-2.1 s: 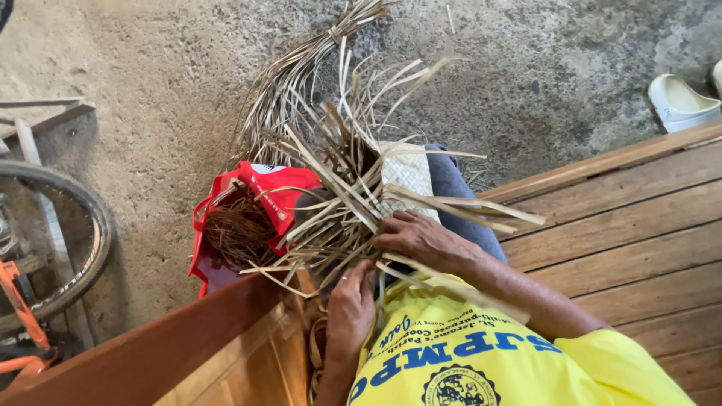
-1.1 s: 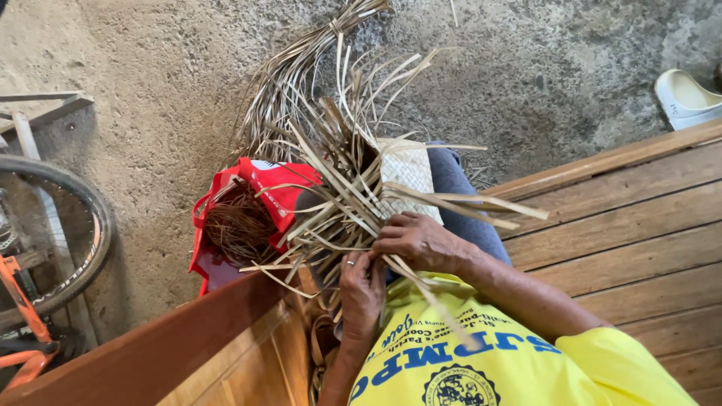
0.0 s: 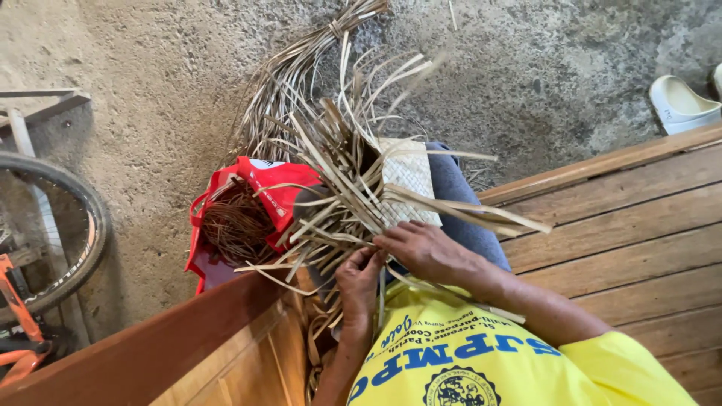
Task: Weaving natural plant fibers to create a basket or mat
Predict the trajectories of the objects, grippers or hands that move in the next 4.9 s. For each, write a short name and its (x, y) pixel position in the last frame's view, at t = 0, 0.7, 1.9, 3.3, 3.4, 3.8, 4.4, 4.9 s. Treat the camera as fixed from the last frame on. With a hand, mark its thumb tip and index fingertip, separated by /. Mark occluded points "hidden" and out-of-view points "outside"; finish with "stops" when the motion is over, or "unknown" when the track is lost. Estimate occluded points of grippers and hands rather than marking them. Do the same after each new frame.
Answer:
right hand: (387, 251)/(379, 243) (387, 252)/(388, 255) (393, 248)/(377, 236) (380, 254)/(368, 257) (385, 259)/(368, 259) (381, 252)/(365, 252) (367, 249)/(357, 247) (377, 249)/(376, 249)

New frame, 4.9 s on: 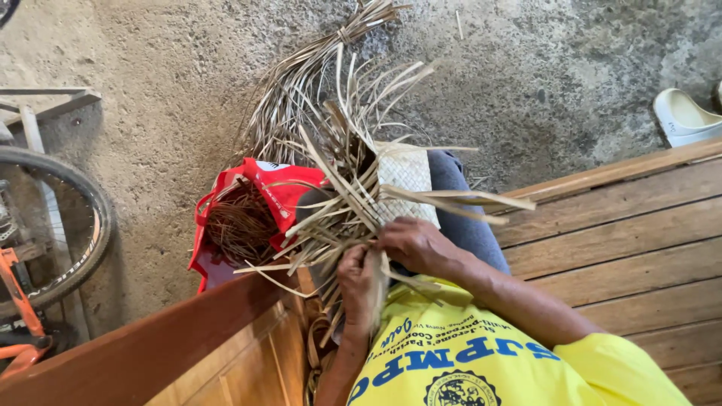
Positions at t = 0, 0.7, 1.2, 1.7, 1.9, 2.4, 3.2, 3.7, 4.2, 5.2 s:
left hand: (374, 250)/(376, 246) (387, 253)/(379, 252) (387, 251)/(377, 248) (385, 253)/(377, 250) (384, 256)/(379, 251) (383, 253)/(374, 250) (376, 248)/(374, 257) (369, 246)/(374, 261) (373, 256)/(373, 255) (366, 254)/(373, 254)
right hand: (379, 251)/(378, 252) (387, 248)/(382, 240) (390, 240)/(392, 238) (386, 244)/(389, 244) (386, 245)/(376, 237) (398, 251)/(393, 247) (410, 233)/(406, 232) (384, 296)/(368, 288) (384, 304)/(366, 291) (369, 245)/(368, 247)

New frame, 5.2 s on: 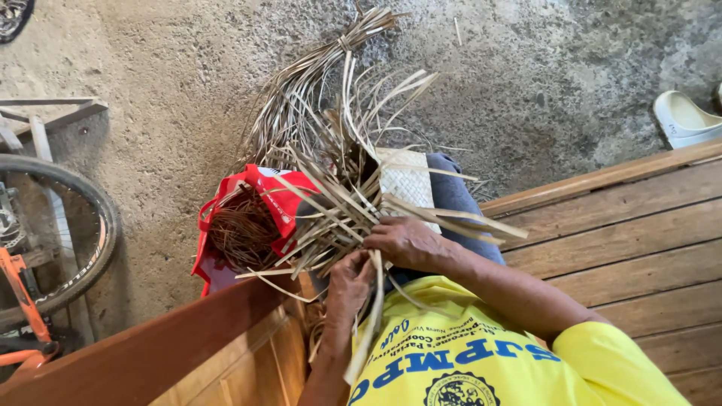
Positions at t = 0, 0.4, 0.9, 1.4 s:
right hand: (372, 248)/(371, 249) (373, 246)/(373, 244) (389, 252)/(371, 248) (371, 240)/(365, 238)

